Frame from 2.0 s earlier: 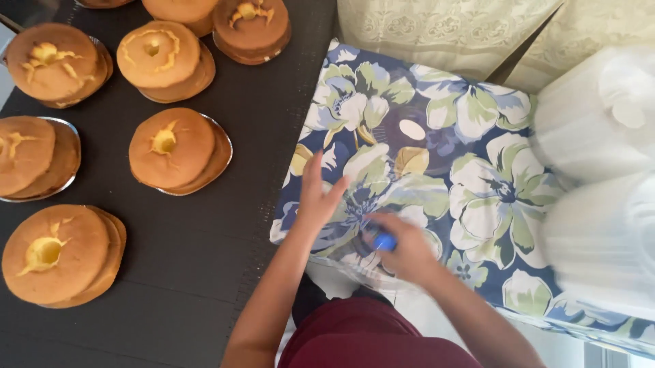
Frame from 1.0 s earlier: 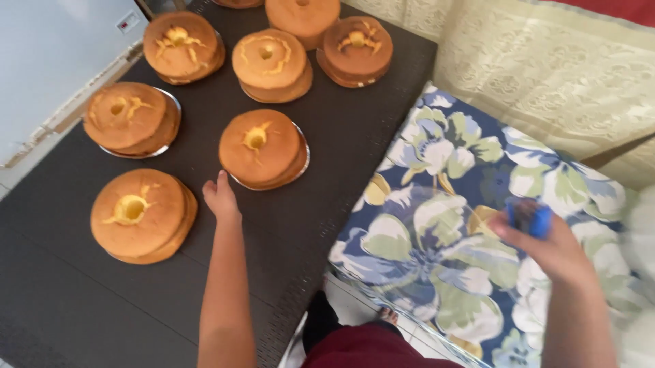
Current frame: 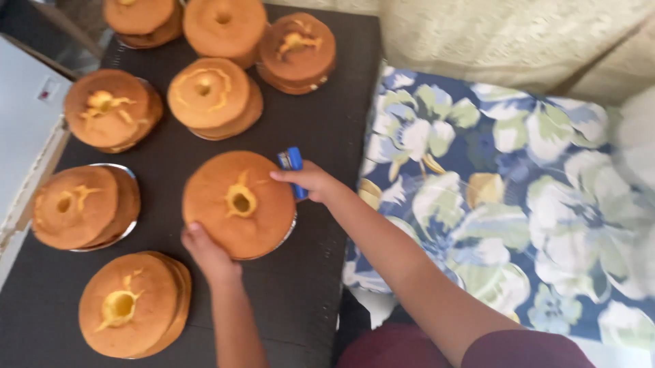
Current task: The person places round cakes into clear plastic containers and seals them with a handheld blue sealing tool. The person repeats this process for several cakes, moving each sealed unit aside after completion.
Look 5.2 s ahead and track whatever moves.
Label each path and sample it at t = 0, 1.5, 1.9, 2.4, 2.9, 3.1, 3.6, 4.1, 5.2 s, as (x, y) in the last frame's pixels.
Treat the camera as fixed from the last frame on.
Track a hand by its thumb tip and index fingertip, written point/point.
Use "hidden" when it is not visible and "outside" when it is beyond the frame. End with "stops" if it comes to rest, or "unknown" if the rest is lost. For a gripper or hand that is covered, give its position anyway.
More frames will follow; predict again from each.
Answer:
blue stapler: (294, 172) (522, 243) (534, 250) (519, 248) (633, 270) (543, 314) (520, 241) (471, 248) (447, 238)
golden ring cake: (239, 204) (452, 238) (454, 237) (445, 233) (453, 231) (453, 231) (454, 227) (451, 225) (439, 222)
clear plastic cake container with sticker: (481, 235) (481, 235) (481, 235) (466, 232) (476, 226) (474, 226) (447, 225) (444, 223) (434, 221)
left hand: (194, 219)/(192, 223) (405, 224)/(396, 213) (400, 235)/(385, 218) (406, 266)/(383, 254) (366, 242)/(357, 235) (365, 233)/(367, 223) (421, 232)/(380, 203) (412, 229)/(371, 209) (396, 270)/(394, 271)
right hand: (267, 176)/(278, 171) (498, 240)/(498, 234) (507, 247)/(505, 235) (493, 261)/(516, 243) (596, 261)/(621, 251) (545, 304)/(542, 279) (501, 262)/(506, 231) (463, 270)/(464, 236) (449, 264)/(444, 227)

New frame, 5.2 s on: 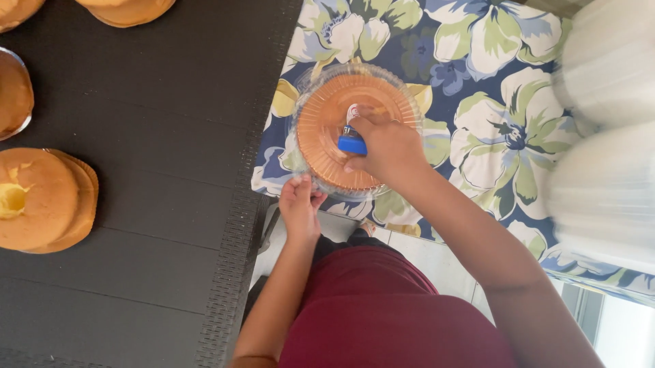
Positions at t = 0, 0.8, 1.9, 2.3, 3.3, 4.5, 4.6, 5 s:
blue stapler: (352, 142) (446, 211) (409, 208) (407, 209) (405, 209) (423, 204) (426, 199) (437, 194)
golden ring cake: (355, 130) (350, 131) (353, 132) (354, 131) (356, 129) (391, 122) (392, 121) (396, 119)
clear plastic cake container with sticker: (355, 132) (349, 131) (352, 131) (353, 131) (355, 129) (389, 122) stops
left hand: (311, 180)/(311, 182) (370, 194)/(366, 197) (374, 192)/(372, 194) (378, 192)/(376, 194) (404, 186)/(401, 195) (385, 189)/(382, 188) (389, 189)/(384, 189) (369, 174)/(359, 174)
right hand: (351, 169)/(352, 130) (441, 190)/(430, 186) (405, 197)/(394, 187) (403, 199)/(393, 189) (398, 197)/(391, 192) (398, 193)/(413, 188) (401, 187)/(417, 183) (412, 180)/(429, 178)

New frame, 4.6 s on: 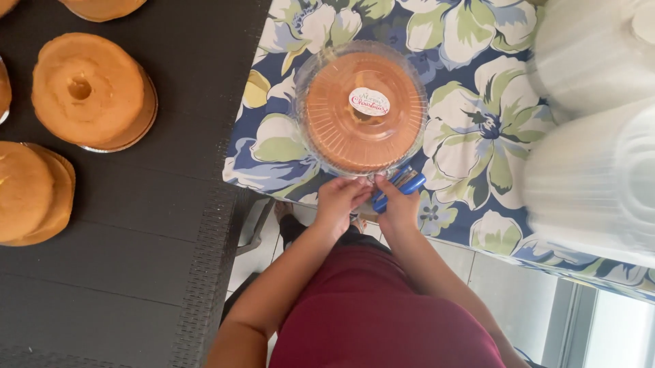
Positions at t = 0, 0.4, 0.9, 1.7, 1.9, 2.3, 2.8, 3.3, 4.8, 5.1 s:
blue stapler: (399, 189) (410, 184) (396, 196) (388, 184) (388, 185) (388, 186) (387, 186) (407, 204) (429, 192) (398, 206)
golden ring cake: (364, 110) (368, 108) (374, 93) (374, 94) (374, 95) (374, 95) (373, 96) (373, 91) (412, 102) (414, 101)
clear plastic cake container with sticker: (362, 110) (366, 109) (369, 94) (370, 95) (370, 95) (371, 96) (370, 97) (370, 92) (410, 105) (412, 102)
left hand: (363, 179)/(359, 180) (342, 165)/(332, 165) (366, 157)/(354, 158) (370, 161)/(360, 158) (369, 162)/(360, 159) (373, 162)/(364, 162) (392, 158)/(385, 169) (297, 97)/(292, 103) (391, 163)/(382, 167) (401, 166)/(389, 171)
right hand: (373, 177)/(390, 173) (385, 170)/(402, 168) (402, 179)/(391, 184) (391, 170)/(382, 166) (391, 171)/(383, 167) (390, 173)/(381, 170) (391, 170)/(383, 166) (388, 198)/(392, 196) (412, 171)/(418, 175) (407, 192)/(394, 194)

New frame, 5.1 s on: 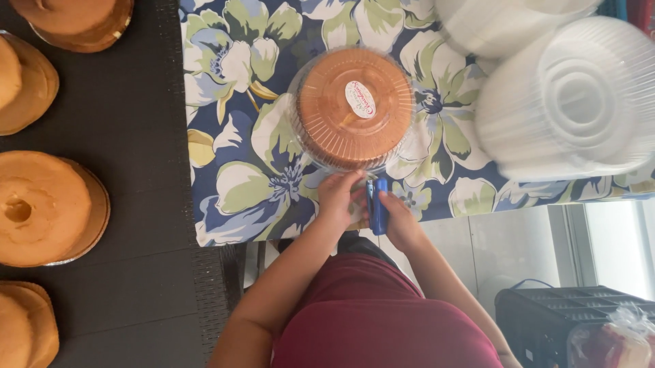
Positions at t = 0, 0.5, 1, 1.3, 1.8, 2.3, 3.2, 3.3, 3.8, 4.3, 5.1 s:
blue stapler: (378, 205) (372, 196) (373, 197) (371, 198) (369, 198) (373, 199) (431, 118) (428, 110) (307, 112) (174, 305) (171, 261)
golden ring cake: (355, 105) (354, 106) (357, 104) (357, 106) (356, 105) (357, 101) (358, 125) (359, 125) (260, 175) outside outside
clear plastic cake container with sticker: (354, 107) (354, 108) (356, 106) (356, 108) (355, 107) (356, 104) (358, 128) (360, 128) (263, 177) outside outside
left hand: (366, 170)/(357, 177) (362, 170)/(355, 179) (359, 168)/(354, 176) (361, 168)/(358, 177) (377, 169)/(369, 179) (368, 167)/(365, 176) (291, 148)/(290, 147) (294, 144)/(292, 142) (214, 223)/(204, 228) outside outside
right hand: (380, 190)/(370, 195) (372, 182)/(365, 176) (372, 186)/(364, 180) (371, 184)/(364, 178) (371, 182)/(366, 178) (369, 187)/(364, 184) (410, 119)/(416, 114) (405, 108)/(411, 104) (287, 123)/(288, 118) (167, 323)/(161, 316) (162, 281)/(158, 273)

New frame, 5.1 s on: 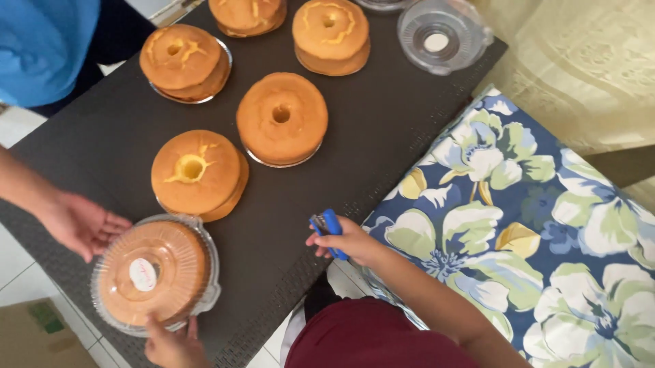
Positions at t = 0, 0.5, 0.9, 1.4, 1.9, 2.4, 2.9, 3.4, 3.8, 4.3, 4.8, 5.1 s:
blue stapler: (330, 233) (650, 319) outside outside (625, 313) (518, 258) (534, 292) (504, 305) (494, 331) (482, 323) (480, 233) (482, 233)
golden ring cake: (154, 273) (128, 246) hidden hidden hidden hidden hidden hidden hidden hidden hidden hidden
clear plastic cake container with sticker: (156, 274) (134, 243) hidden hidden hidden hidden hidden hidden hidden hidden hidden hidden
dark brown ring cake: (445, 111) (445, 111) (445, 111) (445, 111) (504, 183) (492, 182) (483, 203) (480, 225) (477, 227) (480, 234) (486, 240) (485, 238)
clear plastic cake container with sticker: hidden hidden (494, 28) (494, 28) (509, 187) (501, 187) (496, 210) (493, 234) (489, 235) (494, 244) (495, 248) (491, 244)
left hand: (150, 315)/(159, 321) (255, 281)/(244, 276) (340, 234)/(329, 222) (364, 242)/(356, 227) (495, 220)/(462, 222) (467, 236)/(454, 234) (461, 257)/(453, 257) (478, 289)/(467, 286) (466, 288)/(458, 287) (467, 294)/(458, 293) (453, 290)/(445, 287) (419, 253)/(414, 248)
right hand: (316, 240)/(311, 230) (593, 310)/(619, 303) outside outside (592, 297)/(604, 297) (503, 239)/(503, 242) (520, 272)/(520, 271) (485, 286)/(493, 290) (503, 320)/(483, 316) (499, 313)/(476, 304) (470, 251)/(491, 223) (471, 249)/(488, 222)

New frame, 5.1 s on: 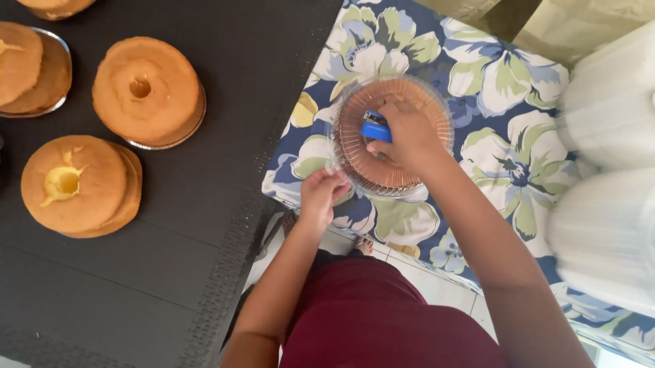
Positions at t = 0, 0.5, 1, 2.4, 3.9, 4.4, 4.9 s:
blue stapler: (376, 128) (374, 129) (378, 136) (481, 191) (187, 225) (298, 172) (501, 170)
dark brown ring cake: (392, 134) (394, 132) (394, 136) (405, 162) (135, 300) (87, 304) (97, 287)
clear plastic cake container with sticker: (392, 136) (393, 134) (393, 139) (404, 165) (138, 300) (92, 304) (100, 284)
left hand: (341, 173)/(337, 171) (342, 166)/(337, 164) (329, 108)/(324, 105) (359, 127)/(350, 138) (104, 346)/outside (167, 298)/(127, 298) (329, 148)/(326, 140)
right hand: (371, 148)/(378, 113) (370, 146)/(376, 115) (371, 153)/(378, 120) (457, 188)/(463, 183) (175, 241)/(179, 226) (289, 188)/(274, 171) (481, 152)/(493, 153)

